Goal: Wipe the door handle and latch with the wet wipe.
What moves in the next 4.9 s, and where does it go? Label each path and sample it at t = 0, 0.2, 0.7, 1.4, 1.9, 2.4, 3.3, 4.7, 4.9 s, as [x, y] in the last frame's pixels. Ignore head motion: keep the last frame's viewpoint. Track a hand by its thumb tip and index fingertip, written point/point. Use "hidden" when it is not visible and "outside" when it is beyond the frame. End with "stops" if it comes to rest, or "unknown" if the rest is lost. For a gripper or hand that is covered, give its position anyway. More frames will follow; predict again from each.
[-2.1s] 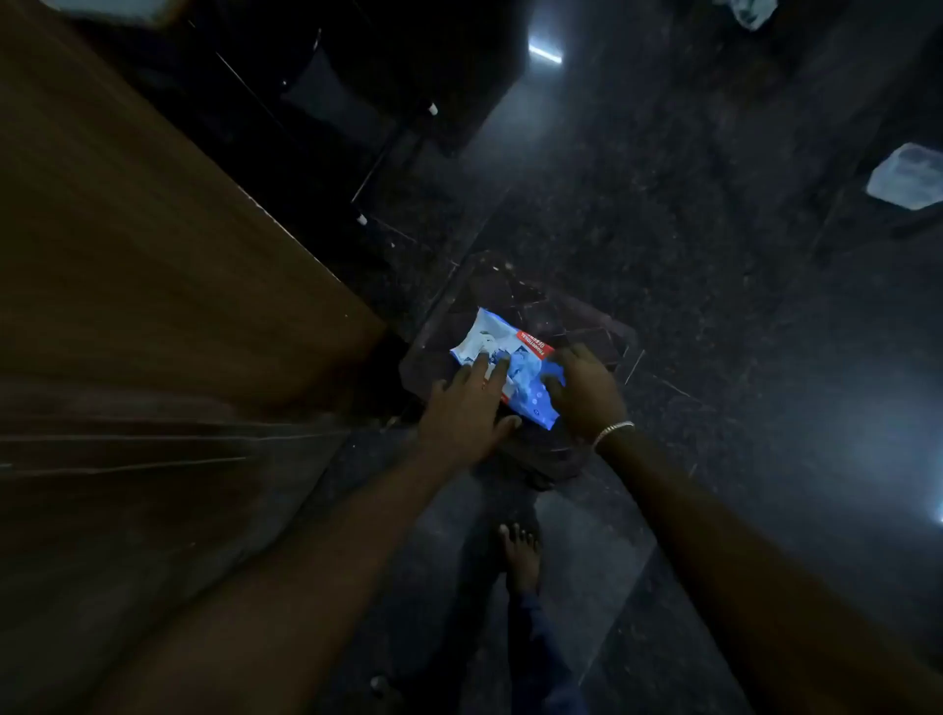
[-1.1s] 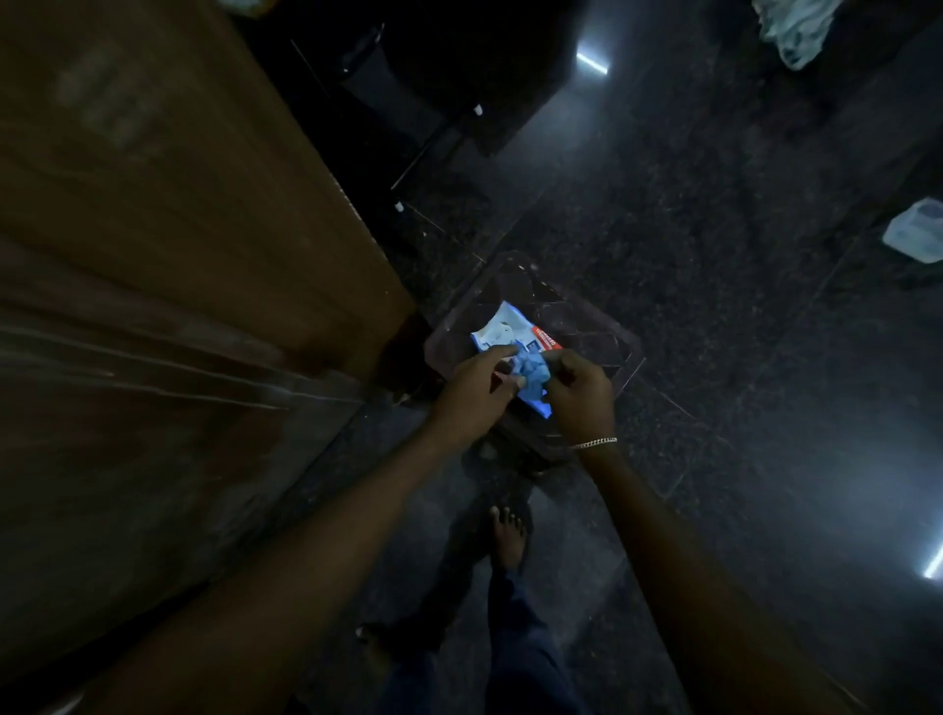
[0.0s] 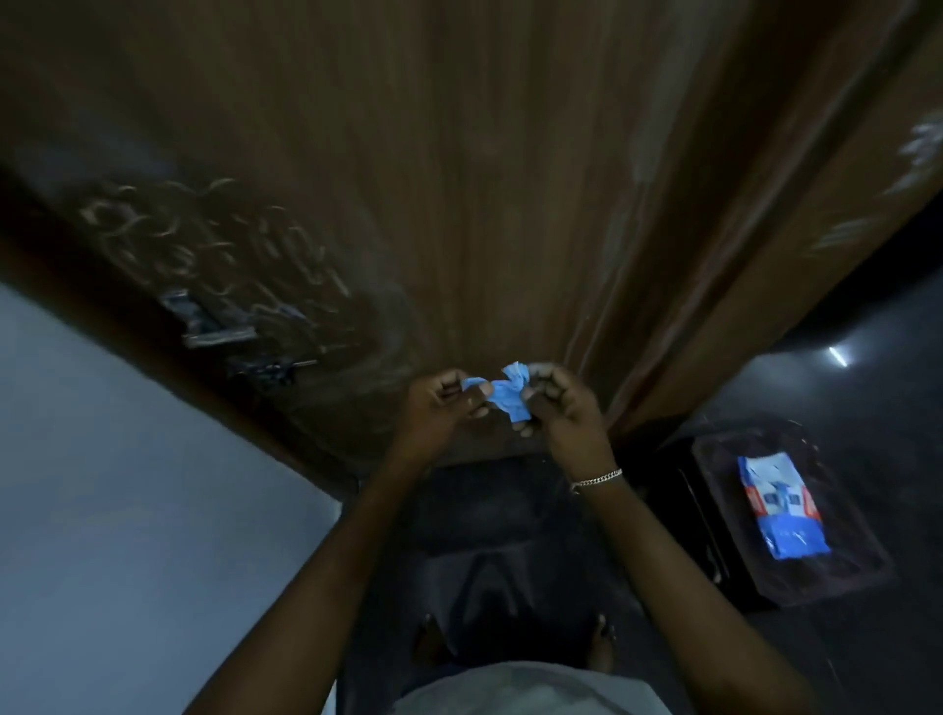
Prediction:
blue wet wipe: [507, 392] [392, 392] [233, 391] [227, 341] [218, 344] [212, 348] [207, 341] [197, 338] [170, 347]
left hand: [487, 389]/[485, 395] [381, 392]/[362, 402] [230, 398]/[234, 383] [191, 390]/[202, 382] [176, 385]/[188, 379] [190, 380]/[201, 375] [190, 363]/[176, 350] [174, 371]/[173, 345] [170, 365]/[179, 346]
right hand: [525, 392]/[521, 377] [413, 389]/[401, 378] [245, 394]/[239, 379] [257, 350]/[234, 329] [255, 354]/[231, 332] [242, 355]/[224, 337] [239, 350]/[215, 332] [225, 354]/[209, 338] [194, 358]/[185, 344]

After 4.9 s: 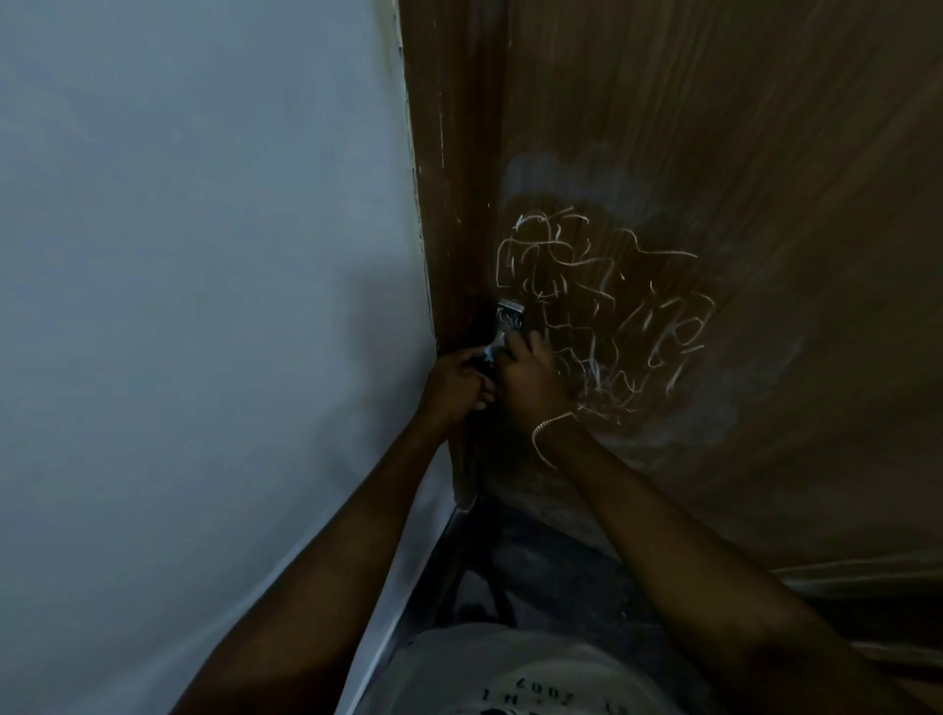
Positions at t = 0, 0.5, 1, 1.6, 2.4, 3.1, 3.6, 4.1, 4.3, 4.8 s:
blue wet wipe: [491, 354] [488, 347] [492, 342] hidden hidden [506, 317] [497, 309] [503, 310] [506, 310] [512, 328]
left hand: [482, 371]/[495, 354] [486, 370]/[494, 359] [481, 380]/[486, 351] [478, 384]/[487, 374] [463, 385]/[473, 370] [472, 386]/[485, 377] stops
right hand: [502, 374]/[500, 356] [487, 371]/[490, 348] [497, 350]/[503, 329] [492, 353]/[488, 341] [480, 367]/[487, 359] [516, 341]/[513, 335] [504, 321]/[503, 307] [497, 323]/[500, 324] [511, 330]/[522, 303] [527, 339]/[528, 335]

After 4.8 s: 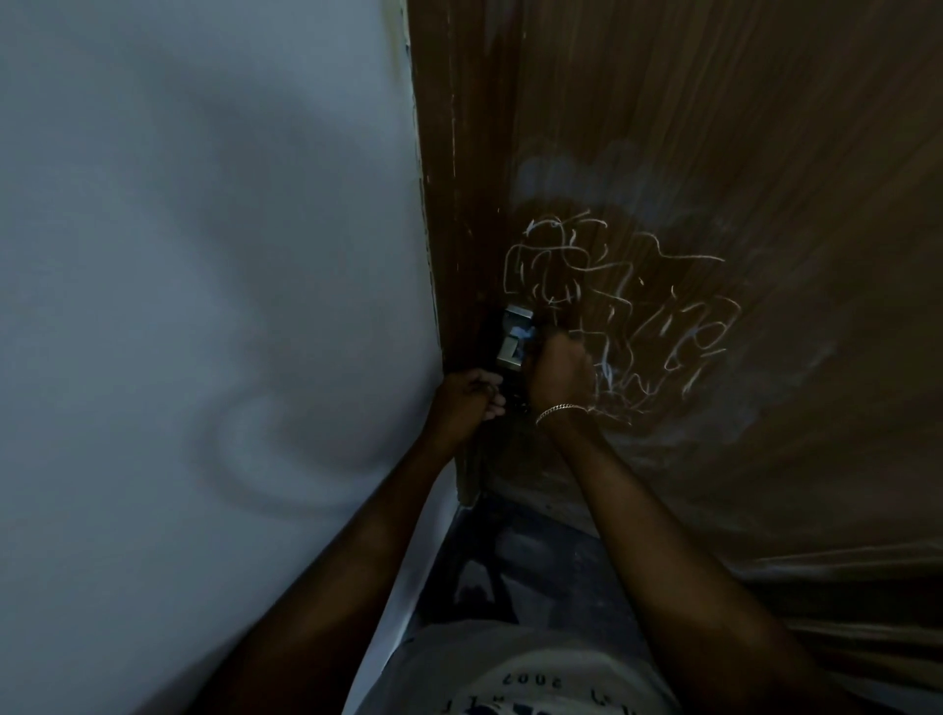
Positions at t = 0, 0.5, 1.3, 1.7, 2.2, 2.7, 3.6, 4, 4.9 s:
blue wet wipe: [520, 333] [521, 333] [521, 327] [522, 337] [583, 381] [551, 429] [524, 432] [521, 435] [509, 446]
left hand: [486, 390]/[498, 384] [489, 387]/[501, 383] [491, 381]/[503, 377] [487, 382]/[499, 378] [496, 424]/[499, 417] [517, 429]/[505, 407] [499, 438]/[501, 431] [489, 437]/[491, 431] [487, 433]/[491, 424]
right hand: [536, 344]/[537, 340] [529, 347]/[535, 328] [532, 328]/[531, 329] [533, 334]/[530, 340] [585, 378]/[581, 384] [552, 426]/[548, 435] [527, 444]/[531, 425] [530, 447]/[527, 433] [514, 450]/[511, 439]

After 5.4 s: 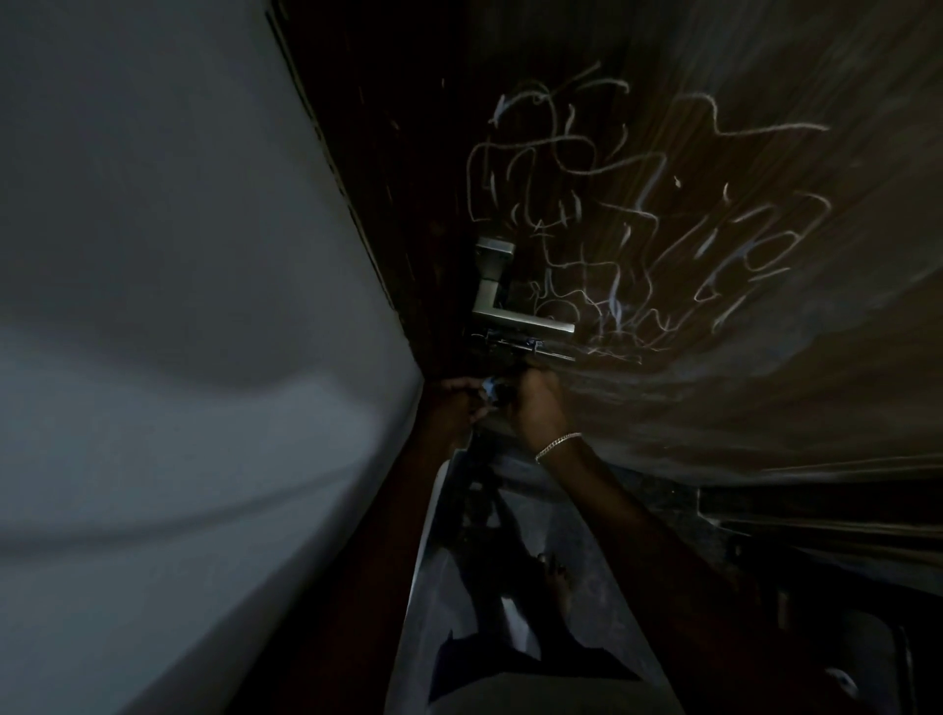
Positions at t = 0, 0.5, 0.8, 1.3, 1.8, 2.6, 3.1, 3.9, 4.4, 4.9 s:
blue wet wipe: [491, 389] [487, 386] [489, 371] [523, 364] [501, 352] [474, 339] hidden hidden [510, 352] [513, 349]
right hand: [495, 391]/[494, 385] [496, 392]/[493, 383] [497, 383]/[495, 380] [529, 374]/[534, 377] [514, 367]/[514, 366] [493, 353]/[492, 349] [483, 347]/[483, 347] unknown

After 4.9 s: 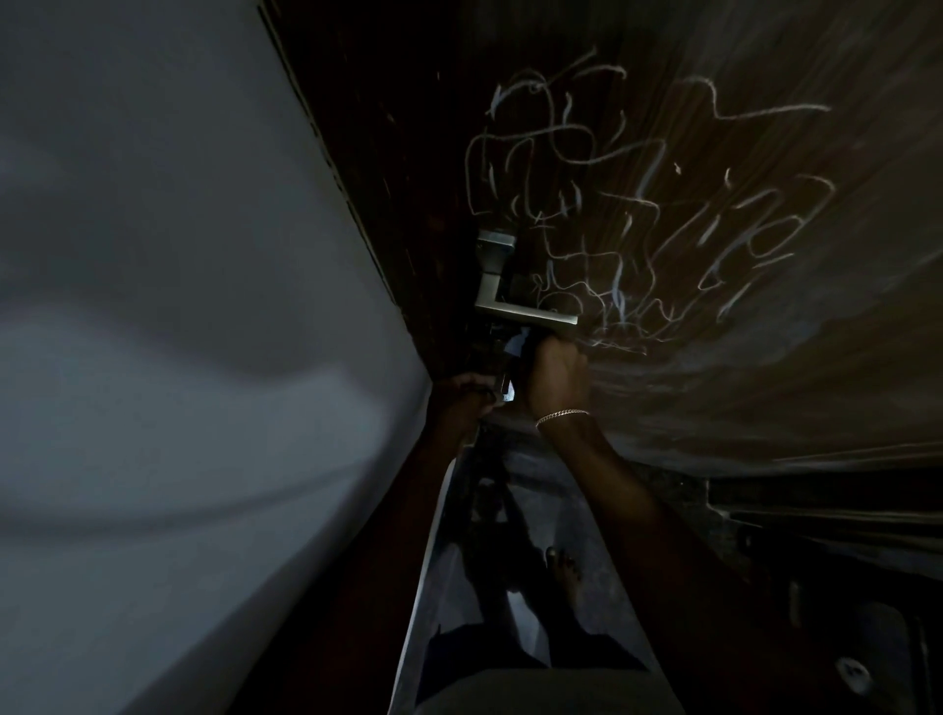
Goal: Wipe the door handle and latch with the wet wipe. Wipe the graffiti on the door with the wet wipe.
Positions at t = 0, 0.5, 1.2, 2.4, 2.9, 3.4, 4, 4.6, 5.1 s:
blue wet wipe: [516, 343] [542, 348] [550, 353] [548, 346] [504, 360] [502, 398] [553, 379] [608, 149] [542, 37]
left hand: [496, 404]/[499, 388] [494, 400]/[491, 391] [493, 400]/[494, 387] [502, 374]/[502, 366] [487, 391]/[493, 380] [482, 393]/[490, 389] [489, 393]/[486, 375] [470, 314]/[490, 308] [445, 259]/[467, 253]
right hand: [532, 354]/[530, 356] [554, 359]/[555, 354] [560, 360]/[563, 350] [553, 360]/[554, 347] [519, 367]/[513, 362] [505, 403]/[509, 397] [573, 382]/[571, 375] [617, 160]/[641, 132] [543, 112]/[540, 43]

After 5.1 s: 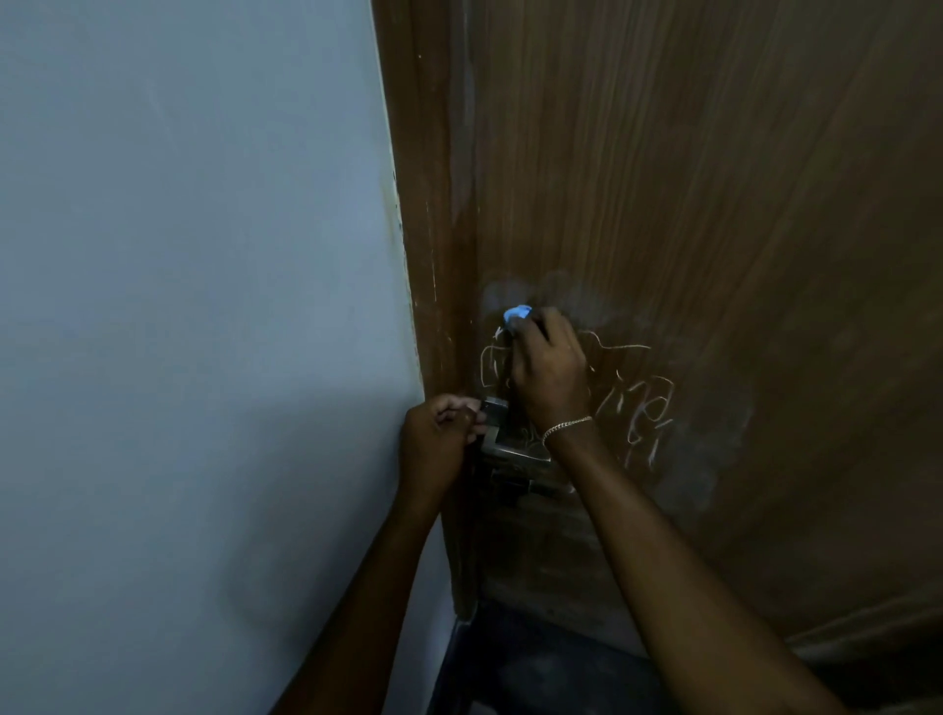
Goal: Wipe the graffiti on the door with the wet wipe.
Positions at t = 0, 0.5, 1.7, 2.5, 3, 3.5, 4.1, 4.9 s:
blue wet wipe: [517, 315] [489, 334] [512, 309] [533, 322] [578, 336] [578, 319] [645, 327] [664, 340]
left hand: [467, 408]/[479, 406] [467, 403]/[481, 400] [475, 389]/[486, 390] [493, 391]/[506, 392] [502, 386]/[510, 385] [519, 375]/[527, 377] [529, 380]/[537, 383] [540, 381]/[547, 383]
right hand: [518, 343]/[516, 318] [492, 357]/[487, 335] [514, 325]/[513, 315] [538, 338]/[534, 327] [580, 347]/[576, 337] [582, 334]/[576, 321] [651, 339]/[644, 329] [674, 353]/[669, 344]

